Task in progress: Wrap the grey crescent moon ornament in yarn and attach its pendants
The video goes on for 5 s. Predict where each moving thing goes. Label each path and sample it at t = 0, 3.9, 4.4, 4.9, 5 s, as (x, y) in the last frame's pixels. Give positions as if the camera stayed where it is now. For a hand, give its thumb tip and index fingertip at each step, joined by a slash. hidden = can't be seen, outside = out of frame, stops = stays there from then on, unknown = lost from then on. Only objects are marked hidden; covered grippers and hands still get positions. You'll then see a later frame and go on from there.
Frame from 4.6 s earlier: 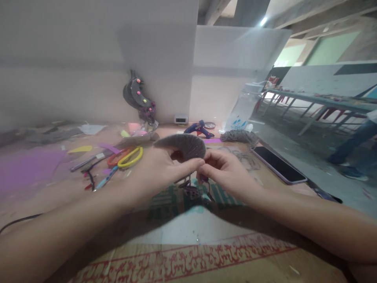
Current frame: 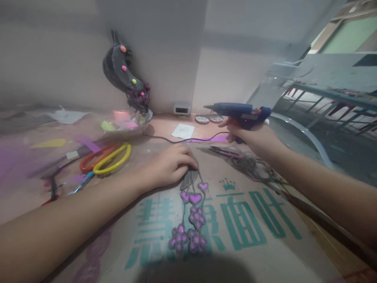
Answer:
blue hot glue gun: (242, 114) hidden hidden hidden (233, 148)
left hand: (187, 163)/(197, 170) (188, 158)/(191, 155) stops

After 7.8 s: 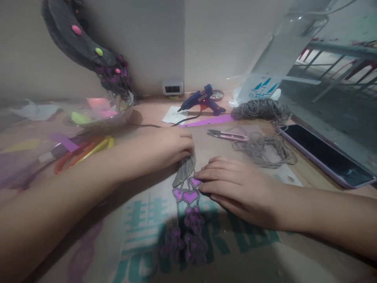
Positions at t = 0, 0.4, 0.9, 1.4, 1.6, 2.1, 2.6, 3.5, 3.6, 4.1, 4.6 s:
grey yarn crescent moon ornament with purple pendants: (186, 167) (186, 167) (186, 168) (187, 161) (187, 159) (187, 162) (187, 168) (187, 168) (187, 168) (187, 167) (186, 158)
small pink thread snips: (229, 135) (229, 135) (229, 135) (224, 135) (226, 132) (213, 153) (208, 159) (208, 155) (208, 157) (209, 153) (215, 140)
left hand: (190, 151)/(190, 156) (195, 150)/(195, 149) (194, 152)/(195, 151) (189, 143)/(194, 149) (186, 142)/(194, 143) (185, 147)/(190, 151) (196, 153)/(197, 149) (192, 154)/(196, 151) (193, 154)/(195, 151) (192, 153)/(196, 152) (186, 123)/(187, 133)
right hand: (213, 199)/(198, 192) (213, 198)/(198, 193) (220, 181)/(208, 176) (226, 136)/(223, 131) (230, 132)/(224, 130) (219, 154)/(213, 157) (213, 160)/(208, 159) (214, 156)/(209, 156) (214, 157)/(210, 156) (214, 155)/(209, 155) (219, 143)/(210, 136)

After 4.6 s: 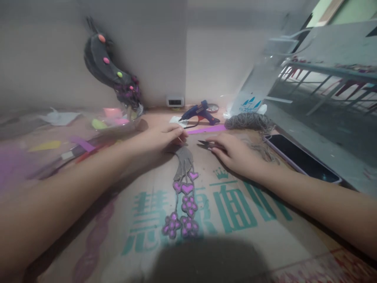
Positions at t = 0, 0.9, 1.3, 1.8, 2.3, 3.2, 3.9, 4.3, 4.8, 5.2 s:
small pink thread snips: (210, 145) (210, 146) (210, 147) (208, 146) (218, 138) (203, 165) (205, 164) (206, 160) (211, 140) hidden
left hand: (185, 130)/(187, 139) (164, 140)/(163, 148) (163, 139)/(162, 153) (174, 154)/(176, 144) (174, 146)/(174, 150) (176, 148)/(180, 149) (176, 148)/(177, 154) (176, 147)/(178, 151) (171, 142)/(174, 149) (170, 136)/(171, 148)
right hand: (213, 148)/(206, 142) (211, 150)/(206, 143) (211, 150)/(206, 145) (211, 148)/(207, 146) (222, 144)/(212, 134) (204, 167)/(199, 159) (205, 167)/(200, 159) (208, 163)/(200, 154) (215, 147)/(206, 132) (206, 148)/(198, 148)

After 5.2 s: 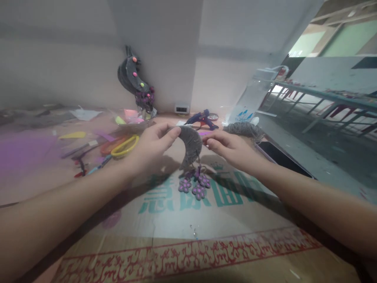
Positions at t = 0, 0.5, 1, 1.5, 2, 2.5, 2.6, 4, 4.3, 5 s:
grey yarn crescent moon ornament with purple pendants: (192, 143) (194, 117) (191, 148) (188, 147) (189, 147) (191, 148) (191, 148) (187, 144) stops
left hand: (181, 129)/(180, 138) (185, 130)/(191, 134) (190, 148)/(188, 151) (189, 148)/(181, 154) (192, 151)/(185, 156) (191, 151)/(187, 154) (192, 152)/(188, 154) (189, 147)/(182, 153) (189, 148)/(184, 150) (191, 150)/(187, 151)
right hand: (205, 141)/(199, 142) (209, 123)/(205, 138) (201, 144)/(201, 157) (193, 152)/(192, 152) (193, 150)/(195, 151) (201, 143)/(201, 156) (197, 145)/(199, 153) (200, 152)/(196, 142) (201, 149)/(197, 145) (200, 150)/(197, 146)

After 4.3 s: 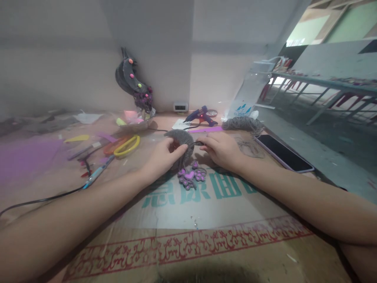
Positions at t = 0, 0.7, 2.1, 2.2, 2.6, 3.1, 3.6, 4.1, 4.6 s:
left hand: (188, 145)/(184, 148) (189, 147)/(187, 148) (189, 145)/(185, 149) (189, 146)/(184, 150) (190, 146)/(185, 150) (191, 146)/(188, 154) (190, 146)/(185, 154) stops
right hand: (200, 146)/(196, 142) (199, 147)/(196, 143) (192, 151)/(192, 153) (194, 149)/(194, 153) (195, 150)/(196, 156) (197, 147)/(202, 157) (197, 149)/(198, 155) stops

